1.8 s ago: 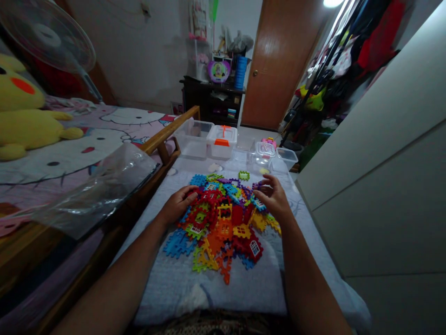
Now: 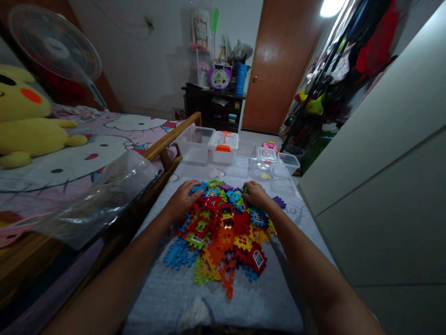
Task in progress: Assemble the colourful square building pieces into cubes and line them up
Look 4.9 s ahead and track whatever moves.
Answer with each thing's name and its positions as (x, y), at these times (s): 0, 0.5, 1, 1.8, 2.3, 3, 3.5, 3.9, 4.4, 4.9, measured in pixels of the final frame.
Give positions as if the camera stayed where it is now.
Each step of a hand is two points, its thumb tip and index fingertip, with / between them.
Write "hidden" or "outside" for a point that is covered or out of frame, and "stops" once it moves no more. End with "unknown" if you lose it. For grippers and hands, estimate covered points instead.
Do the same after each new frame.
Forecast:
dark purple square tile: (279, 202) (279, 202) (279, 202) (279, 202) (279, 202) (279, 202) (279, 202) (279, 204) (285, 200) (290, 196)
purple open square frame: hidden hidden hidden hidden (242, 195) (257, 188) (278, 202) (278, 202) (285, 198) (290, 195)
right hand: (243, 195)/(243, 187) (251, 200)/(249, 191) (253, 199)/(252, 204) (249, 202)/(239, 196) (245, 199)/(241, 191) (259, 187)/(257, 183) (283, 199)/(284, 201) (276, 208)/(280, 201) (282, 203)/(289, 194) (285, 197)/(296, 195)

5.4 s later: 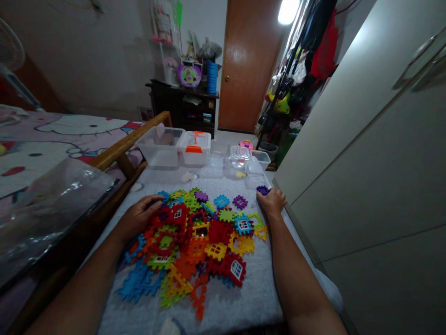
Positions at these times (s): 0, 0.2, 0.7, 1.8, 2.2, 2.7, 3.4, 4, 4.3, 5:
lime green solid square tile: (226, 215) (226, 215) (226, 215) (226, 215) (226, 215) (226, 215) (243, 194) hidden hidden (245, 197)
right hand: (260, 192)/(270, 192) (260, 192)/(269, 191) (260, 192)/(270, 192) (242, 203)/(236, 205) (251, 197)/(243, 194) (244, 203)/(240, 204) (238, 200)/(242, 191) (236, 204)/(236, 204) (221, 203)/(216, 201) (200, 191)/(196, 192)

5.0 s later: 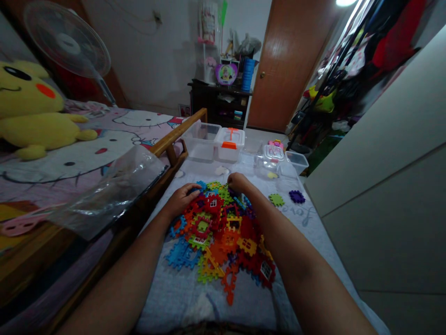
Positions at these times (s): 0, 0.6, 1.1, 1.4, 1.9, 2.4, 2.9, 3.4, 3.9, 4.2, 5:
lime green solid square tile: (277, 199) (277, 198) (277, 197) (277, 197) (275, 197) (280, 196) (280, 195) (285, 194) stops
lime green cut-out tile: hidden (251, 188) (257, 182) (278, 192) hidden hidden hidden hidden hidden hidden hidden
right hand: (231, 186)/(228, 186) (254, 186)/(251, 184) (256, 185)/(260, 178) (275, 193)/(281, 188) (273, 201)/(279, 195) (290, 193)/(292, 187) (282, 204)/(276, 191) (300, 199)/(293, 182) (298, 203)/(291, 191) (299, 203)/(291, 189) (279, 199)/(273, 184)

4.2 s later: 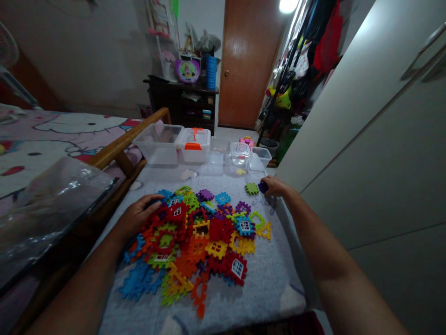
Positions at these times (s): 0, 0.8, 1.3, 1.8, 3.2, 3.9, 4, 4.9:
lime green window tile: hidden hidden hidden hidden hidden (196, 190) (213, 179) (230, 186)
right hand: (267, 194)/(260, 183) (249, 194)/(243, 180) (197, 195)/(193, 195) (206, 195)/(205, 200) (228, 188)/(227, 184) (205, 195)/(201, 182) (216, 187)/(216, 175) (230, 190)/(236, 184)

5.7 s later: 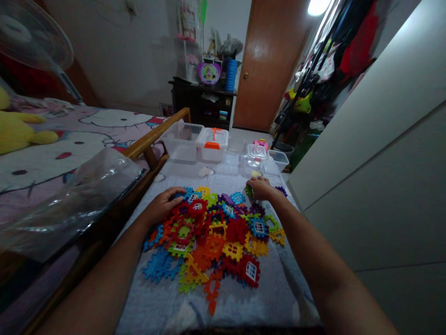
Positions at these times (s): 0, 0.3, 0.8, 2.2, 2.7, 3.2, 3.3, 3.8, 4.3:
lime green window tile: (249, 191) (269, 177) (264, 190) stops
light purple solid square tile: hidden hidden hidden hidden (239, 197) (245, 204) stops
right hand: (254, 198)/(247, 189) (269, 187)/(263, 174) (267, 199)/(261, 185) (234, 207)/(221, 193) (238, 206)/(237, 190) (244, 211)/(243, 198) (244, 210)/(241, 199) (236, 209)/(226, 200) (253, 198)/(248, 194)

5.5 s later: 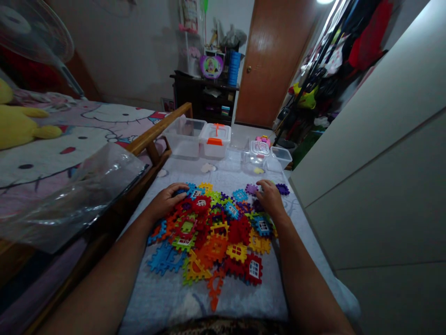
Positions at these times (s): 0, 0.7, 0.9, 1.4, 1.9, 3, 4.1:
purple window tile: hidden (256, 205) (256, 205) (257, 203) (251, 186) (253, 185) hidden
right hand: (257, 191)/(255, 187) (264, 205)/(263, 204) (266, 201)/(263, 200) (256, 209)/(259, 202) (249, 190)/(254, 185) (257, 178)/(255, 166) (246, 196)/(239, 192)

